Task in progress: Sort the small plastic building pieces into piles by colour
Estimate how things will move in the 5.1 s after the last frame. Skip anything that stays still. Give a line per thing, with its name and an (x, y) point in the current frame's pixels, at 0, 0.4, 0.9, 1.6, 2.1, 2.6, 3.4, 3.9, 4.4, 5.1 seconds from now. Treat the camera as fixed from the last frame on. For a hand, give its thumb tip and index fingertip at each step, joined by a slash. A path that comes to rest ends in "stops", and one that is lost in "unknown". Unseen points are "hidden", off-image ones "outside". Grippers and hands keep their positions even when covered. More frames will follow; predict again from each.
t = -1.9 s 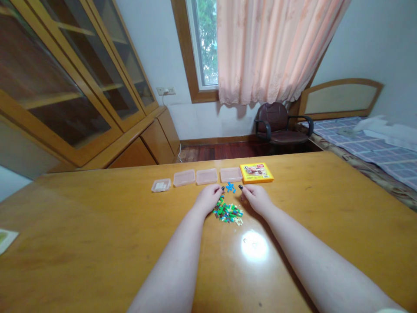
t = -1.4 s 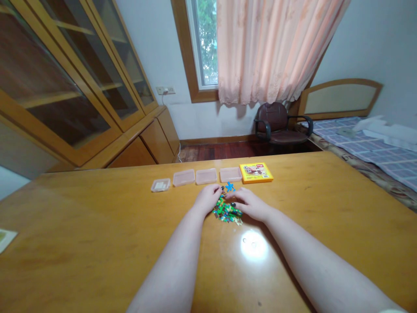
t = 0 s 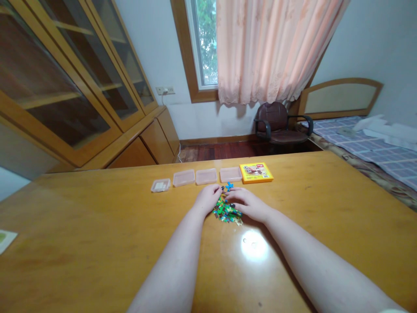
right hand: (231, 207)/(224, 202) (229, 211)/(221, 203) (227, 213)/(220, 205) (233, 200)/(227, 193) (233, 201)/(226, 195) (234, 195)/(230, 193) (233, 205)/(226, 201) (233, 204)/(228, 205) (233, 202)/(229, 204) (234, 197)/(231, 201)

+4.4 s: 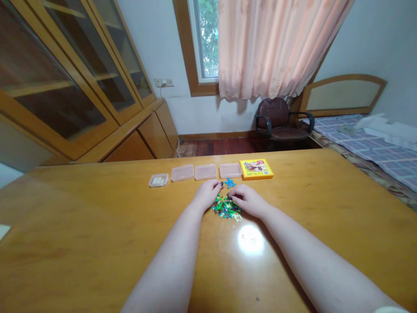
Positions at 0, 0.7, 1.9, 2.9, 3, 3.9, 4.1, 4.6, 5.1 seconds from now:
right hand: (232, 199)/(228, 200) (233, 193)/(230, 198) (233, 200)/(225, 203) (236, 190)/(236, 199) (236, 190)/(236, 199) (233, 193)/(235, 202) stops

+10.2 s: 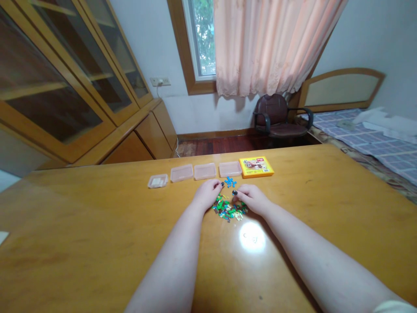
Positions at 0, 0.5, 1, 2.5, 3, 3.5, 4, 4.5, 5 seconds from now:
right hand: (235, 193)/(234, 203) (237, 188)/(233, 194) (236, 192)/(236, 205) (233, 191)/(230, 196) (233, 192)/(231, 198) (234, 191)/(233, 199) (233, 205)/(236, 213) (236, 196)/(233, 207) (235, 190)/(233, 199)

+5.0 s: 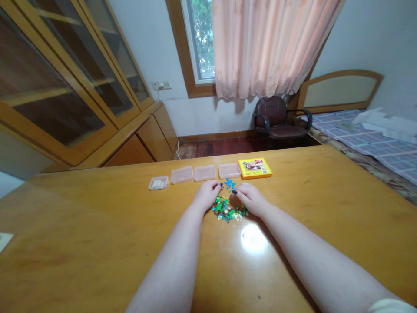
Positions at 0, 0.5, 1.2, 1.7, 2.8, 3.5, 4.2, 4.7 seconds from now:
right hand: (234, 191)/(232, 200) (231, 202)/(223, 205) (232, 195)/(231, 203) (235, 191)/(235, 200) (236, 189)/(234, 198) (237, 187)/(236, 195) (233, 193)/(233, 202) (237, 188)/(234, 196)

